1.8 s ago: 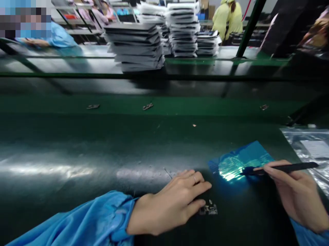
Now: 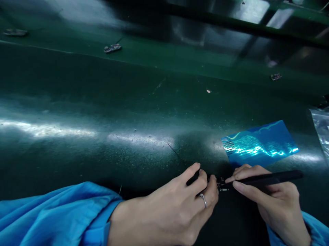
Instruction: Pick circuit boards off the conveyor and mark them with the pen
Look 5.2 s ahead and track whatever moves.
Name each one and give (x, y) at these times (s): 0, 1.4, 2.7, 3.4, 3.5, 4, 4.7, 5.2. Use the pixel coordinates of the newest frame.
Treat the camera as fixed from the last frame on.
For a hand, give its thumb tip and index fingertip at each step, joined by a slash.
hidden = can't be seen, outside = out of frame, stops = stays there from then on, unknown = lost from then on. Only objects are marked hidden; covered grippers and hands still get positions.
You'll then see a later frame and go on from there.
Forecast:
black pen-like tool: (263, 180) (267, 179) (264, 182) (262, 181) (264, 180) (267, 184) (269, 187) (270, 187)
left hand: (206, 207)/(221, 195) (204, 206)/(219, 194) (205, 206)/(222, 195) (205, 206)/(222, 195) (205, 204)/(222, 194) (207, 209)/(217, 197) (205, 218)/(222, 199) (213, 223)/(219, 199)
right hand: (234, 182)/(233, 182) (236, 182)/(233, 181) (236, 186)/(232, 180) stops

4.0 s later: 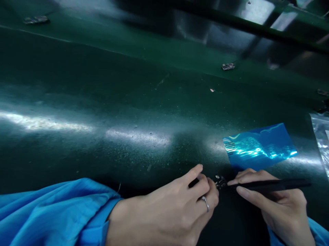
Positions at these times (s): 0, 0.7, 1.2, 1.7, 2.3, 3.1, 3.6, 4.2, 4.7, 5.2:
black pen-like tool: (268, 185) (271, 189) (272, 188) (272, 187) (270, 184) (269, 184) (270, 184) (269, 184) (277, 184) (273, 185)
left hand: (207, 209)/(218, 197) (204, 217)/(222, 199) (212, 222)/(219, 199) (210, 218)/(218, 197) (208, 219)/(218, 199) (208, 221)/(218, 200) (206, 218)/(218, 200) (208, 220)/(217, 200) (212, 202)/(212, 191) (206, 189)/(214, 180)
right hand: (236, 187)/(233, 183) (238, 189)/(237, 183) (237, 187)/(238, 182) (239, 186)/(239, 182) (240, 182)/(238, 180) (240, 183)/(238, 181) (239, 183)/(238, 181) (238, 183)/(238, 180) (245, 181)/(246, 179) (243, 181)/(242, 177)

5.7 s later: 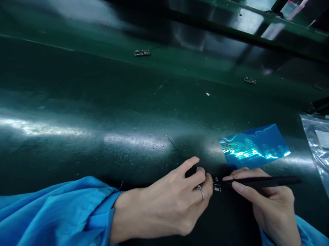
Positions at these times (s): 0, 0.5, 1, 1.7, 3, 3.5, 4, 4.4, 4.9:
black pen-like tool: (260, 182) (258, 187) (257, 186) (262, 184) hidden hidden hidden (294, 163) (298, 161)
small circuit board with wire: (215, 184) (216, 186) (215, 185) (227, 189) hidden (196, 21) stops
left hand: (204, 196)/(214, 189) (202, 196)/(212, 188) (203, 197)/(212, 189) (211, 206)/(218, 192) (197, 70)/(197, 64) (196, 89)/(195, 80) (202, 102)/(203, 92) (232, 150)/(233, 139) (228, 175)/(231, 161)
right hand: (233, 183)/(233, 179) (228, 187)/(224, 182) (229, 187)/(227, 182) (237, 183)/(234, 182) unknown

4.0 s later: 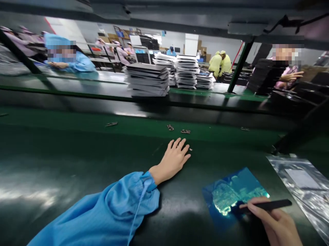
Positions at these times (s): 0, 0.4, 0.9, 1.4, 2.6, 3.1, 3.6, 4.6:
black pen-like tool: hidden (266, 206) (266, 202) outside hidden hidden hidden (241, 194)
left hand: (188, 155)/(188, 147) (212, 199)/(213, 187) (210, 229)/(215, 213) (206, 224)/(216, 213) (208, 220)/(215, 207) (210, 219)/(215, 208) (210, 221)/(217, 208) (207, 225)/(215, 208)

